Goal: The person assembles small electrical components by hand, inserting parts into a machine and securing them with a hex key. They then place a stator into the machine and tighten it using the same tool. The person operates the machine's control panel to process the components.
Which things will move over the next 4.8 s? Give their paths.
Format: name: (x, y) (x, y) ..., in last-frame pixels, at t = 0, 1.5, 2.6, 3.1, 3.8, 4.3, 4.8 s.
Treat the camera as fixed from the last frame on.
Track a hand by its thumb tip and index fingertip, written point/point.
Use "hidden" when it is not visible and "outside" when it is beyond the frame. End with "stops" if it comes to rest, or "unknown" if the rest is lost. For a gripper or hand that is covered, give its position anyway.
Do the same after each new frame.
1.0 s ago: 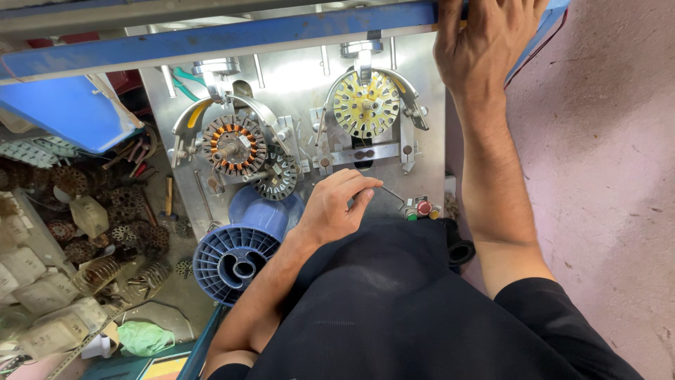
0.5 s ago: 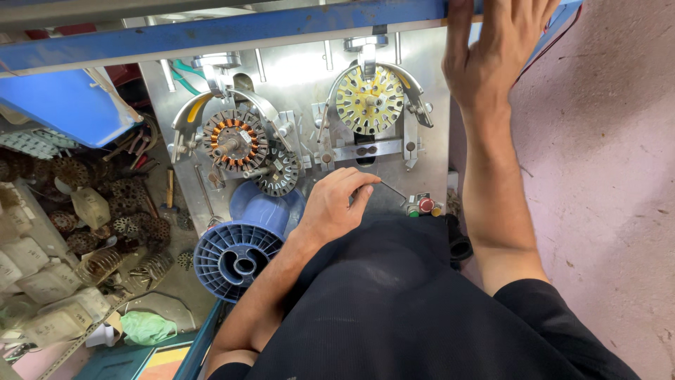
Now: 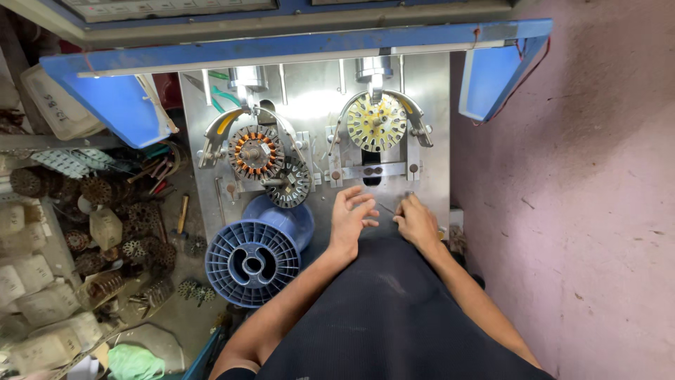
L-shaped metal hex key: (386, 208) (389, 179) (382, 179) (384, 185) (384, 221) stops
left hand: (370, 201)/(361, 189) (371, 138)/(373, 140) (371, 140)/(373, 140) (377, 150)/(375, 150) (365, 168)/(357, 154) (356, 139)/(355, 118) (355, 210)/(351, 199)
right hand: (395, 218)/(400, 210) (393, 178)/(391, 170) (387, 180)/(389, 183) (390, 180)/(386, 188) (423, 240)/(431, 225) (429, 254)/(438, 243) (439, 239)/(445, 230)

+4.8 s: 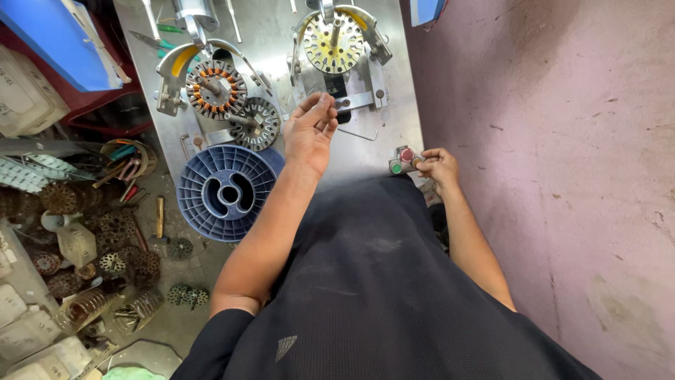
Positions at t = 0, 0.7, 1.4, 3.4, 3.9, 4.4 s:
left hand: (324, 101)/(319, 96) (326, 105)/(332, 100) (345, 115)/(344, 113) (323, 77)/(325, 75) (315, 58)/(316, 57) (310, 21)/(311, 16)
right hand: (419, 164)/(424, 155) (407, 133)/(412, 124) (432, 311)/(482, 297) unknown

